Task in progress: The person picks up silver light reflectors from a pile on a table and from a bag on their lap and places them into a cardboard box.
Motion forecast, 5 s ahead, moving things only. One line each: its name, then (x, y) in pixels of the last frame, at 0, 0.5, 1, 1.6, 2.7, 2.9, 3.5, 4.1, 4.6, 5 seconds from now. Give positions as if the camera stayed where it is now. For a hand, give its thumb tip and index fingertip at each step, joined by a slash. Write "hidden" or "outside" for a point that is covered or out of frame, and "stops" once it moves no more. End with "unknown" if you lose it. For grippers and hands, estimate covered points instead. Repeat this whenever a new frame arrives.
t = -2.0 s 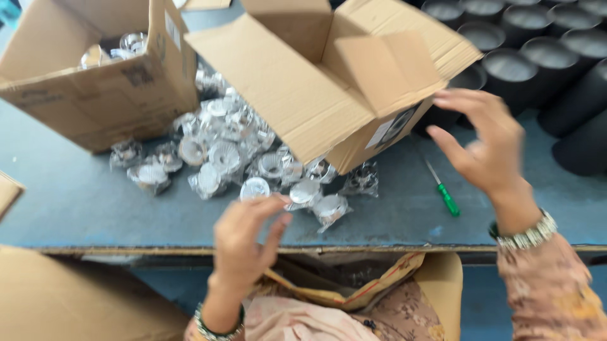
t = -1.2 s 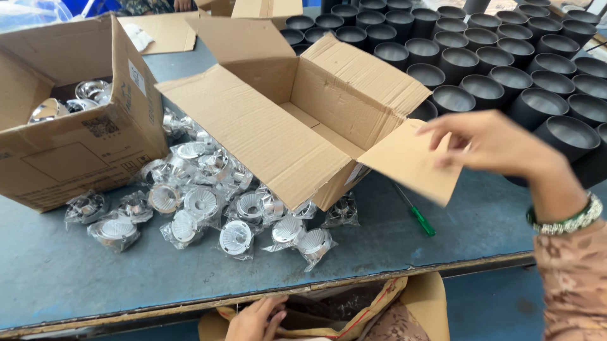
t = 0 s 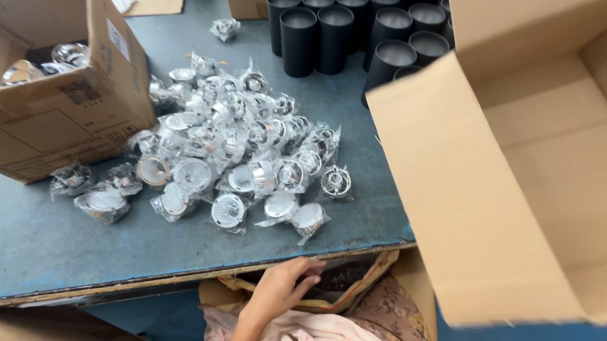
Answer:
open plain cardboard box: (531, 170) (509, 189) (507, 158) (493, 166) (496, 174) (466, 193) stops
silver light reflector: (308, 218) (308, 218) (308, 218) (308, 218) (308, 218) (308, 218) (319, 249) (319, 254) (298, 239) (297, 236)
clear plastic wrapper: (307, 225) (307, 225) (307, 225) (307, 225) (307, 225) (307, 225) (320, 252) (319, 254) (298, 239) (295, 234)
left hand: (319, 278)/(322, 264) (407, 212)/(414, 195) (401, 173)/(409, 158) (341, 104)/(345, 96) (343, 267)/(343, 243) (306, 278)/(300, 254) (312, 262)/(309, 250) (322, 256)/(309, 237) (298, 232)/(291, 224) (297, 230)/(280, 218)
right hand: (574, 282)/(562, 259) (564, 299)/(563, 280) (532, 269)/(533, 243) (505, 275)/(520, 266) (512, 278)/(525, 230) (500, 329)/(508, 278) (324, 271)/(327, 226) (321, 252)/(323, 233) (300, 226)/(300, 218) (305, 236)/(303, 215)

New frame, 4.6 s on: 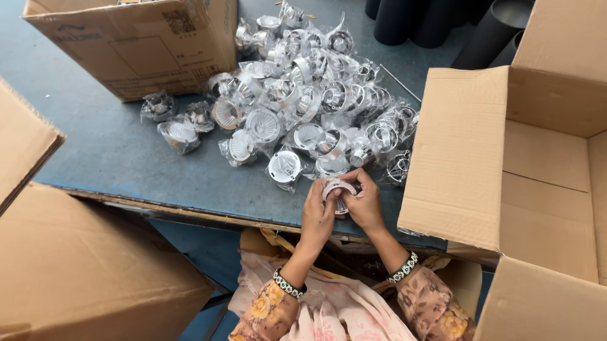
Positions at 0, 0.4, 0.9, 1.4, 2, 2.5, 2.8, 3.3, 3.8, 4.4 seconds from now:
silver light reflector: (338, 194) (337, 190) (340, 200) (340, 195) (329, 216) (468, 264) (548, 219) (530, 242) stops
silver light reflector: (330, 144) (330, 144) (330, 144) (330, 144) (330, 144) (330, 144) (330, 144) (330, 144) (378, 189) (360, 180)
clear plastic wrapper: (338, 194) (336, 188) (339, 187) (330, 183) (324, 187) (332, 202) (331, 193) hidden hidden hidden
clear plastic wrapper: hidden (335, 155) (335, 155) (335, 155) (335, 155) (335, 155) (335, 155) (335, 155) (376, 189) (360, 180)
left hand: (339, 188)/(334, 180) (338, 187)/(325, 170) (330, 177)/(327, 176) (318, 168)/(322, 173) (308, 167)/(315, 179) (313, 171)/(319, 178) (326, 179)/(317, 182) (347, 170)/(340, 137) (358, 185)/(353, 176) (364, 199)/(346, 183)
right hand: (341, 185)/(343, 178) (344, 194)/(347, 175) (348, 194)/(348, 179) (325, 207)/(342, 177) (315, 233)/(335, 222) (490, 275)/(494, 258) (529, 217)/(565, 206) (359, 197)/(360, 185) (371, 192)/(369, 171) (356, 188)/(359, 176)

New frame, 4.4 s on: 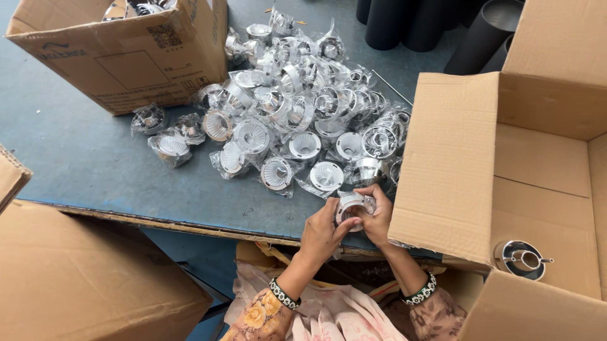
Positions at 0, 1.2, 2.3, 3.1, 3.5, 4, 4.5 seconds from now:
silver light reflector: (352, 210) (351, 212) (363, 220) outside (606, 185) (576, 179) (576, 179)
silver light reflector: (367, 170) (367, 170) (367, 170) (367, 170) (367, 170) (367, 170) (369, 192)
clear plastic wrapper: (353, 208) (365, 216) (372, 232) (339, 220) (387, 282) hidden hidden
left hand: (360, 219)/(342, 202) (347, 202)/(341, 193) (348, 209)/(352, 198) (328, 203)/(317, 211) (368, 287)/(370, 281) (350, 278)/(350, 270) (366, 290)/(369, 270)
right hand: (352, 205)/(355, 192) (374, 197)/(367, 205) (362, 234)/(371, 213) outside/(466, 311) (527, 245)/(596, 209) (425, 283)/(418, 247) (377, 184)/(371, 170)

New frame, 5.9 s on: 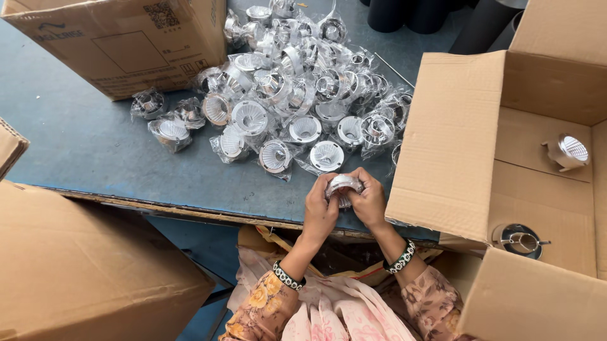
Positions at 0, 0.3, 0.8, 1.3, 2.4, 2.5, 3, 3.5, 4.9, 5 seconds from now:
silver light reflector: (343, 189) (342, 187) (340, 189) (336, 190) (330, 191) (331, 193) (331, 203) (338, 202) stops
clear plastic wrapper: (343, 189) (342, 187) (340, 191) (336, 190) (333, 193) (334, 195) (334, 206) (344, 203) (344, 211) (344, 213)
left hand: (336, 190)/(337, 177) (334, 188)/(334, 175) (334, 189)/(335, 178) (332, 190)/(332, 181) (332, 189)/(325, 176) (335, 191)/(328, 176) (324, 177)/(334, 183) (343, 198)/(322, 178) (327, 205)/(323, 203) (333, 205)/(329, 201)
right hand: (342, 187)/(343, 182) (341, 184)/(344, 181) (338, 188)/(343, 176) (340, 191)/(338, 174) (346, 194)/(351, 185) (348, 194)/(353, 191) (348, 216)/(354, 218) (363, 201)/(368, 203) (354, 215)/(365, 194) (350, 214)/(362, 206)

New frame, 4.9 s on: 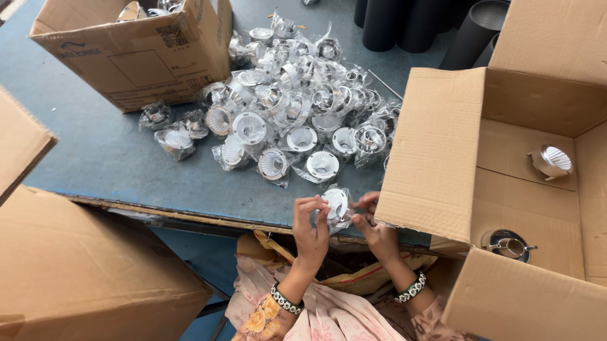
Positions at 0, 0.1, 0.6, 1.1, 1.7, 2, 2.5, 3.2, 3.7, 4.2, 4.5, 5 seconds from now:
silver light reflector: (334, 206) (336, 206) (333, 210) (333, 196) (313, 177) (520, 226) (489, 185) stops
silver light reflector: (370, 139) (370, 139) (370, 139) (370, 139) (370, 139) (370, 139) (370, 139) (348, 213) (348, 220) (352, 221) (352, 224) (348, 226)
clear plastic wrapper: (341, 213) (341, 215) (343, 220) (360, 204) (339, 200) (337, 199) (346, 215) (344, 260) (341, 265) (352, 274) (344, 275) (353, 283)
clear plastic wrapper: hidden hidden hidden (374, 145) (374, 145) (374, 145) (374, 145) (345, 215) (343, 225) (346, 219) (340, 218) (332, 220)
left hand: (326, 207)/(321, 205) (331, 207)/(327, 203) (326, 190)/(326, 193) (288, 178)/(291, 174) (324, 197)/(313, 181) (485, 237)/(500, 213) (364, 156)/(378, 127) (352, 213)/(340, 195) (336, 221)/(335, 211) (334, 216)/(333, 213) (320, 212)/(319, 209) (302, 214)/(299, 204)
right hand: (351, 217)/(362, 198) (347, 217)/(359, 210) (353, 210)/(352, 222) (377, 201)/(373, 197) (370, 198)/(363, 197) (369, 200)/(363, 197) (375, 198)/(372, 199) (345, 234)/(362, 191) (337, 238)/(345, 199) (340, 238)/(350, 205) (347, 240)/(350, 211) (344, 244)/(348, 208)

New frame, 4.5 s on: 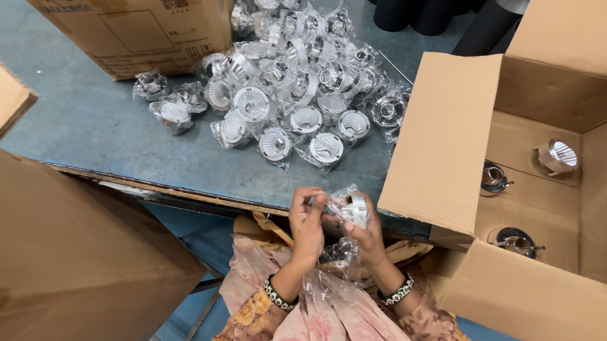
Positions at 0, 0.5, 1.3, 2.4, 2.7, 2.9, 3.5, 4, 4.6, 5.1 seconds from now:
silver light reflector: (353, 210) (348, 212) (323, 204) (539, 194) stops
silver light reflector: (388, 112) (388, 112) (388, 112) (388, 112) (386, 103) (381, 114) (354, 214) (359, 221) (358, 235) (351, 239)
clear plastic wrapper: (341, 260) (350, 269) (351, 253) (361, 231) (357, 237) (365, 241) (366, 268) (365, 270) (364, 285) (361, 296)
clear plastic wrapper: (343, 204) (334, 205) (358, 210) (364, 208) hidden hidden hidden hidden hidden hidden
left hand: (321, 197)/(320, 194) (304, 197)/(301, 187) (301, 202)/(303, 197) (383, 116)/(397, 98) (379, 122)/(391, 110) (382, 120)/(381, 113) (339, 205)/(334, 202) (351, 227)/(351, 215) (340, 228)/(335, 226) (315, 220)/(307, 211)
right hand: (346, 226)/(350, 197) (343, 230)/(348, 194) (344, 221)/(348, 184) (354, 206)/(365, 205) (360, 206)/(359, 198) (364, 206)/(362, 200) (348, 229)/(357, 185) (346, 247)/(344, 202) (357, 256)/(348, 217) (363, 251)/(345, 214)

